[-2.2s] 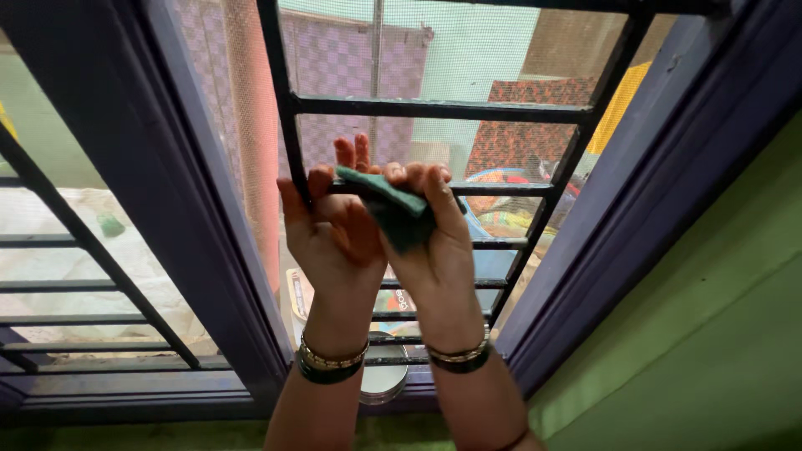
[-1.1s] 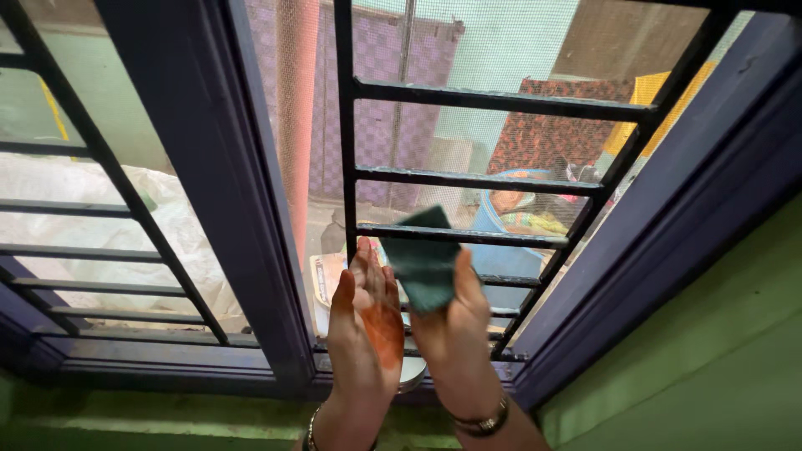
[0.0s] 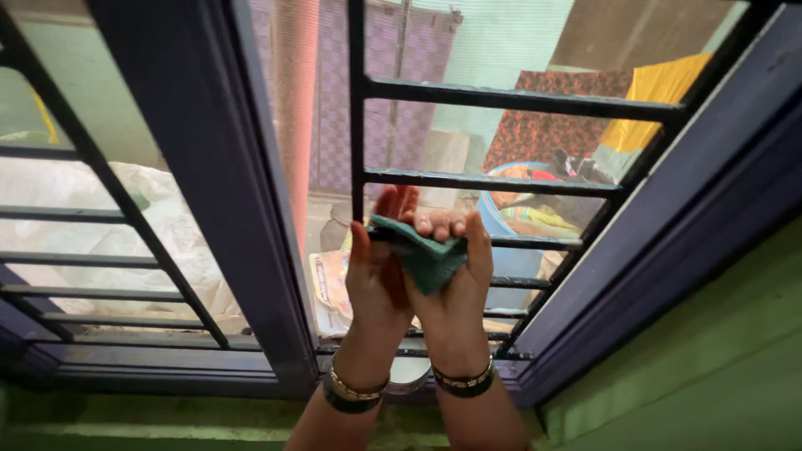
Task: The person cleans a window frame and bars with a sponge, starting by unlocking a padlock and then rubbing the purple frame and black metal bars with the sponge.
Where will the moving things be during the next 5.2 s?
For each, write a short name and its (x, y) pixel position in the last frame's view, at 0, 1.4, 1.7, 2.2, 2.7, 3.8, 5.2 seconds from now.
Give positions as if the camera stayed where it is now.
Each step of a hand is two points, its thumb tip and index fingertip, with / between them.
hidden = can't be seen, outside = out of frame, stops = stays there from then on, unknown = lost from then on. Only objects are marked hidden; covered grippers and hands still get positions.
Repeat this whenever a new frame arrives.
green scouring sponge: (426, 254) (513, 267) (454, 258) (467, 262) (516, 274) (427, 248) (503, 308)
left hand: (353, 228)/(390, 203) (351, 214)/(384, 255) (329, 208)/(364, 248) (353, 211)/(386, 250) (343, 218)/(379, 258) (323, 210)/(366, 171) (349, 278)/(370, 286)
right hand: (475, 219)/(456, 235) (557, 229)/(540, 255) (490, 224)/(489, 239) (498, 244)/(501, 251) (561, 248)/(556, 263) (458, 220)/(446, 227) (531, 306)/(519, 288)

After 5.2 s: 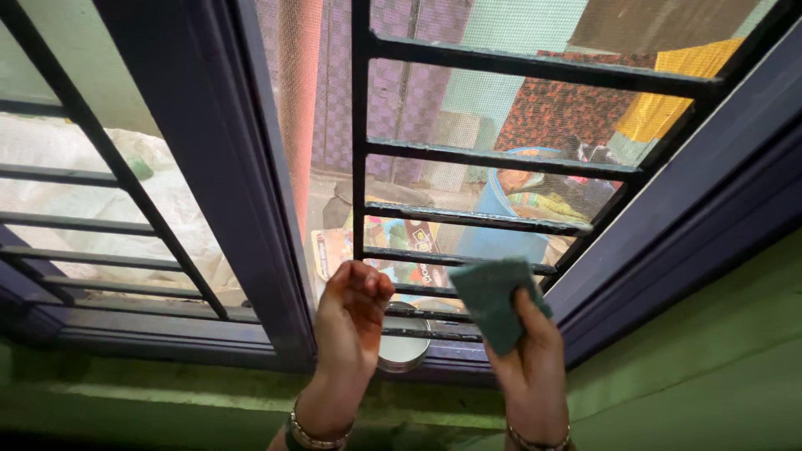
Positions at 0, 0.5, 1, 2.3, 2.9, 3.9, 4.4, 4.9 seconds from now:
green scouring sponge: (497, 298) (448, 294) (439, 284) (445, 284) (446, 283) (463, 280) (495, 285) (484, 286)
left hand: (341, 264)/(363, 273) (332, 260)/(375, 225) (328, 269)/(383, 233) (338, 232)/(360, 270) (342, 233)/(364, 271) (340, 238)/(370, 260) (416, 241)/(439, 260) (459, 272)/(445, 262)
right hand: (526, 296)/(514, 278) (483, 291)/(464, 277) (502, 246)/(478, 271) (494, 244)/(482, 276) (500, 244)/(481, 276) (505, 256)/(487, 260) (541, 255)/(530, 275) (531, 283)/(521, 262)

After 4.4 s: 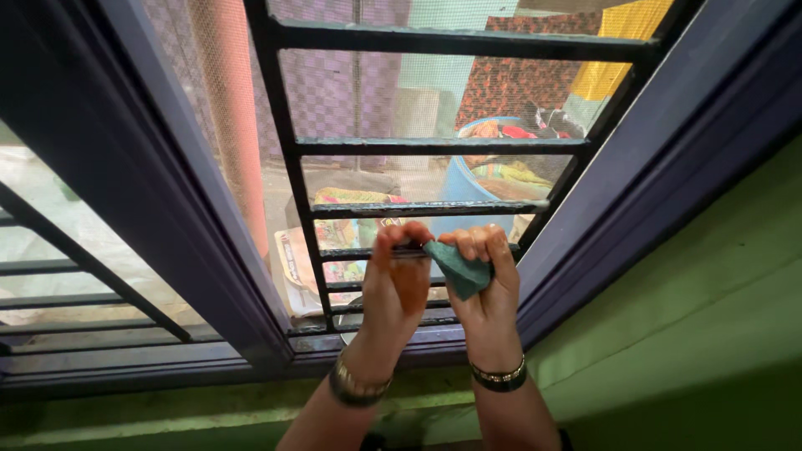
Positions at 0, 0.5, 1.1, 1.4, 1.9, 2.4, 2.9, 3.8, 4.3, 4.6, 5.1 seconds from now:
green scouring sponge: (460, 268) (452, 269) (419, 271) (475, 273) (461, 269) (400, 282) (394, 300) (417, 299) (429, 298) (428, 298) (470, 292)
left hand: (375, 233)/(400, 250) (421, 260)/(406, 250) (417, 276)/(376, 251) (438, 284)/(391, 267) (436, 274)/(408, 254) (320, 264)/(335, 263) (318, 264)/(329, 284) (367, 298)/(370, 285) (415, 273)/(396, 290) (409, 272)/(390, 289) (398, 291)/(393, 283)
right hand: (501, 233)/(493, 254) (497, 261)/(485, 241) (424, 277)/(445, 243) (474, 266)/(494, 241) (463, 276)/(480, 237) (403, 316)/(403, 283) (402, 286)/(394, 270) (387, 288)/(387, 273) (427, 283)/(428, 276) (435, 286)/(432, 276) (452, 320)/(449, 294)

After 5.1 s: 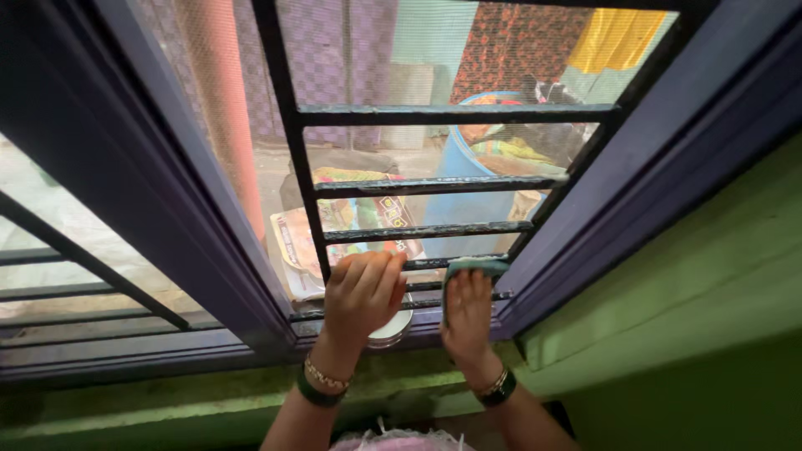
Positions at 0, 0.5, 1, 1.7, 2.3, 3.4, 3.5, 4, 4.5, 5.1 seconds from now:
green scouring sponge: (471, 272) (426, 290) (376, 311) (362, 331) (452, 309) (494, 322) (545, 325) (559, 292) (589, 249) (577, 259)
left hand: (401, 272)/(394, 265) (338, 258)/(346, 266) (338, 263)/(342, 280) (341, 265)/(343, 287) (346, 276)/(349, 290) (341, 278)/(339, 285) (356, 293)/(335, 289) (542, 324)/(546, 280) (582, 305)/(570, 243) (538, 255)/(546, 231)
right hand: (453, 300)/(450, 274) (352, 310)/(347, 296) (367, 294)/(377, 287) (361, 312)/(365, 290) (432, 334)/(435, 306) (494, 348)/(491, 325) (544, 360)/(553, 330) (519, 315)/(529, 285) (544, 277)/(558, 242) (555, 283)/(559, 254)

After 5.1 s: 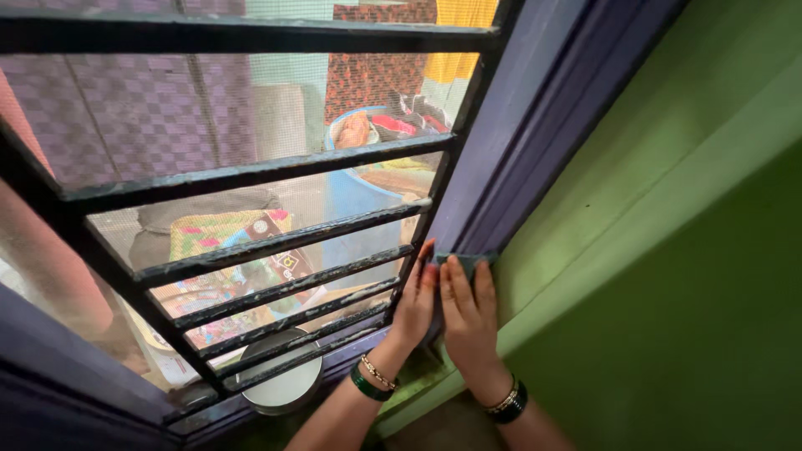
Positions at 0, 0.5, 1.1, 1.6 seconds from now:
green scouring sponge: (462, 266) (461, 279) (497, 215) (522, 194)
left hand: (429, 269)/(432, 242) (439, 270)/(435, 241) (457, 229)/(447, 188) (472, 204)/(467, 155)
right hand: (449, 293)/(446, 265) (456, 299)/(454, 274) (493, 234)/(505, 217) (508, 217)/(512, 194)

